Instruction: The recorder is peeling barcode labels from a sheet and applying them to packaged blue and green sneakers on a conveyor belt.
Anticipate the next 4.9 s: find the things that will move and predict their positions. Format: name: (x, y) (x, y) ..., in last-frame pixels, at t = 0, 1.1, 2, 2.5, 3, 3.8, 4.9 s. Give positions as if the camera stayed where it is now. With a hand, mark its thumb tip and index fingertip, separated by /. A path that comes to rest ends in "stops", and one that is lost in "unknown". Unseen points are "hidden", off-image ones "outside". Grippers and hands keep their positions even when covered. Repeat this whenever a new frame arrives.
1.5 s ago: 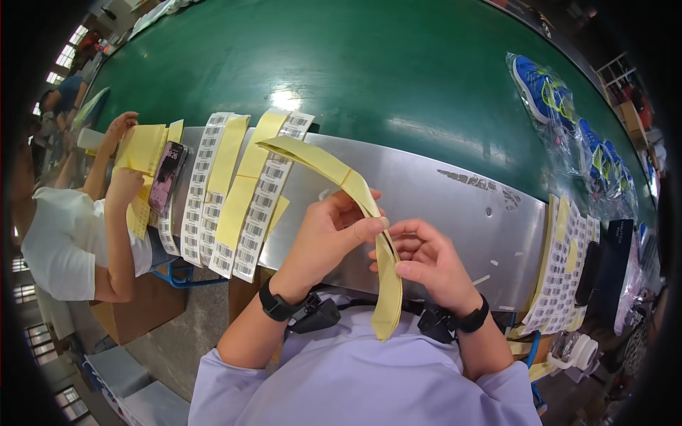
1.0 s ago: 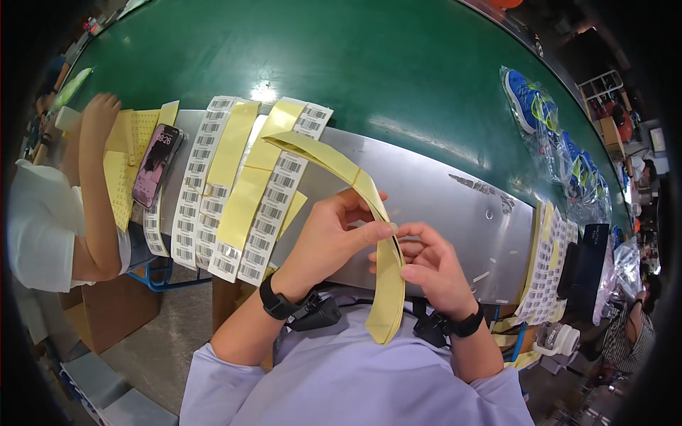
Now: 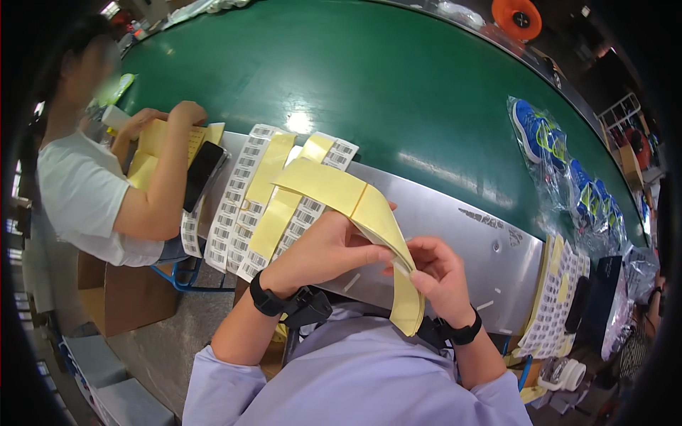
banded bundle of label strips: (364, 202) (399, 250) (258, 164) (290, 190) stops
full strip of barcode labels: hidden (272, 199) (262, 208) (257, 213) stops
yellow strip with a few barcode labels: hidden hidden hidden (266, 195) (459, 165) (450, 177) (416, 176)
left hand: (388, 257)/(394, 210) (252, 164)/(256, 156) (215, 185)/(224, 166) (239, 166)/(243, 174) (458, 148)/(458, 152) (447, 208)/(450, 202) (420, 225)/(416, 196)
right hand: (410, 275)/(405, 244) (427, 297)/(428, 270) (274, 240)/(260, 210) (387, 238)/(382, 220) (458, 217)/(457, 215) (460, 211)/(462, 215) (528, 134)/(543, 118)

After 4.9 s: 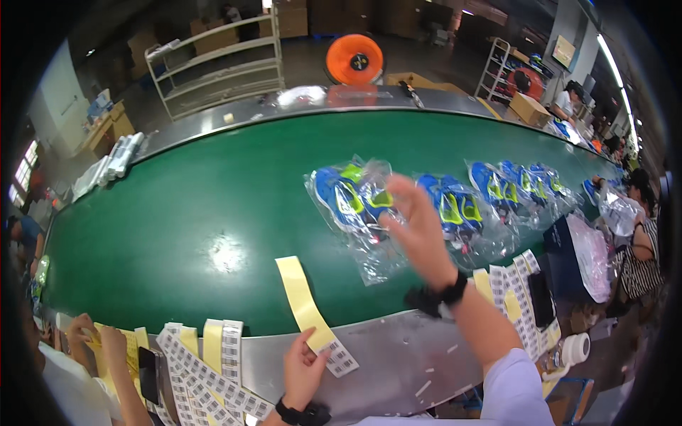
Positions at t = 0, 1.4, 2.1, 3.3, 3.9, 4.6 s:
yellow strip with a few barcode labels: (309, 314) (290, 319) (291, 317) (300, 344) (323, 356) (294, 362)
bagged pair of blue-green sneakers: (357, 202) (357, 202) (278, 230) (193, 240) stops
bagged pair of blue-green sneakers: (453, 210) (453, 210) (453, 210) (333, 236) (305, 255) (305, 255)
left hand: (331, 355)/(318, 330) (321, 352)/(316, 336) (321, 356)/(318, 341) (289, 353)/(291, 349) (334, 384)/(333, 368) (323, 388)/(315, 367)
right hand: (387, 226)/(399, 193) (355, 184)/(363, 173) (332, 192)/(332, 193) (343, 251)/(348, 231) (348, 390)/(359, 389) (364, 380)/(362, 375)

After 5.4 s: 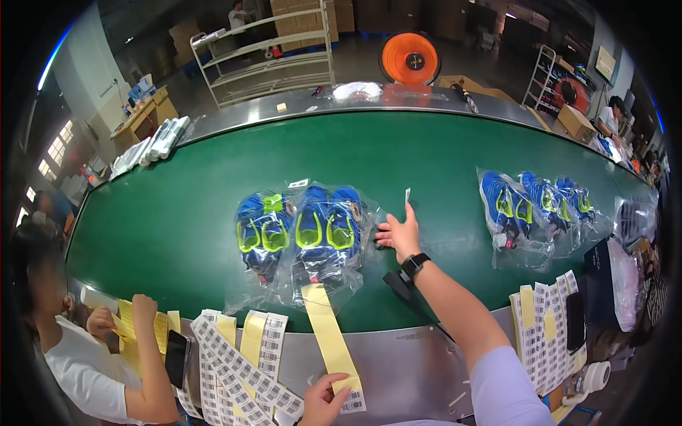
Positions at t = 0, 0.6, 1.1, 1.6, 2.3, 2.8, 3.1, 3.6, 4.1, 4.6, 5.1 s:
yellow strip with a few barcode labels: (330, 343) (334, 343) (333, 345) (332, 345) (340, 343) (335, 344) (326, 358) (343, 367) (338, 355) (319, 336) (318, 340)
bagged pair of blue-green sneakers: (328, 229) (328, 229) (316, 228) (307, 228) (285, 234) stops
bagged pair of blue-green sneakers: (507, 207) (507, 207) (507, 207) (507, 207) (491, 207) (397, 218) (363, 235) (363, 235) (363, 235) (363, 235) (342, 231)
left hand: (346, 390)/(345, 378) (346, 394)/(346, 379) (345, 391)/(345, 376) (339, 396)/(341, 384) (344, 394)/(346, 383) (341, 381)/(342, 375) (328, 377)/(327, 364) (365, 397)/(367, 382) (360, 393)/(351, 365) (335, 385)/(329, 369) (333, 395)/(330, 376)
right hand: (387, 216)/(406, 205) (396, 217)/(415, 197) (385, 199)/(395, 200) (373, 207)/(377, 208) (495, 192)/(498, 183) (414, 228)/(418, 203) (356, 394)/(360, 390) (387, 383)/(387, 377) (393, 384)/(393, 384) (418, 206)/(417, 208) (403, 197)/(401, 198)

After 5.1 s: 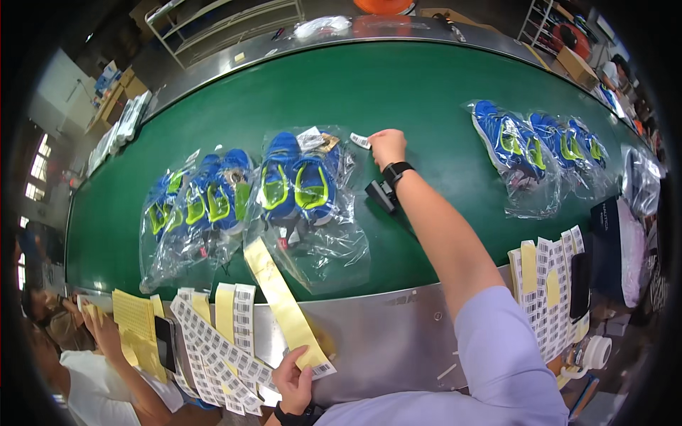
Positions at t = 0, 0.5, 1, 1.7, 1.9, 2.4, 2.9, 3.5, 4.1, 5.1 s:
yellow strip with a few barcode labels: (287, 309) (289, 305) (299, 304) (283, 320) (287, 333) (283, 349) (292, 340) (287, 336) (291, 330) (288, 309)
bagged pair of blue-green sneakers: (298, 185) (276, 179) stops
bagged pair of blue-green sneakers: (509, 144) (509, 144) (498, 133) (302, 256) stops
left hand: (309, 367)/(304, 347) (307, 360)/(303, 340) (317, 352)/(315, 338) (316, 354)/(316, 338) (319, 372)/(318, 359) (317, 378)/(317, 367) (322, 371)/(323, 360) (321, 368)/(320, 356) (323, 371)/(319, 345) (318, 364)/(315, 346)
right hand: (372, 137)/(371, 139) (386, 140)/(400, 137) (489, 153)/(488, 143) (334, 360)/(342, 359) (332, 373)/(338, 370) (331, 380)/(331, 378) (339, 372)/(339, 369) (345, 374)/(340, 372) (338, 370)/(336, 372) (348, 146)/(357, 114)

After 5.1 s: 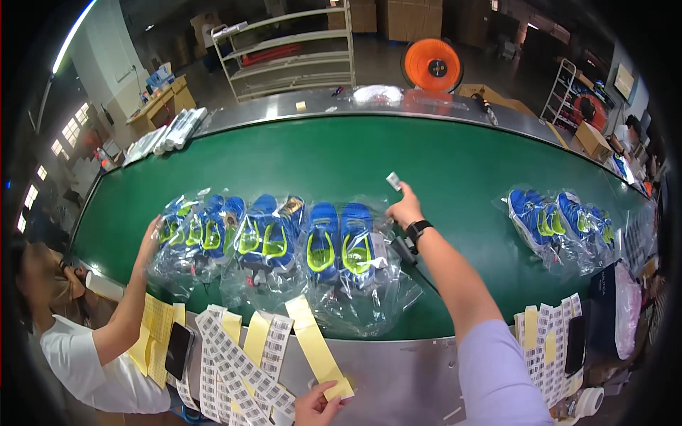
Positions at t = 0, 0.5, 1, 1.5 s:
bagged pair of blue-green sneakers: (341, 245) (341, 245) (335, 241) (327, 242)
right hand: (389, 211)/(400, 183) (425, 188)/(427, 186) (390, 200)/(393, 201) (384, 203)/(388, 204)

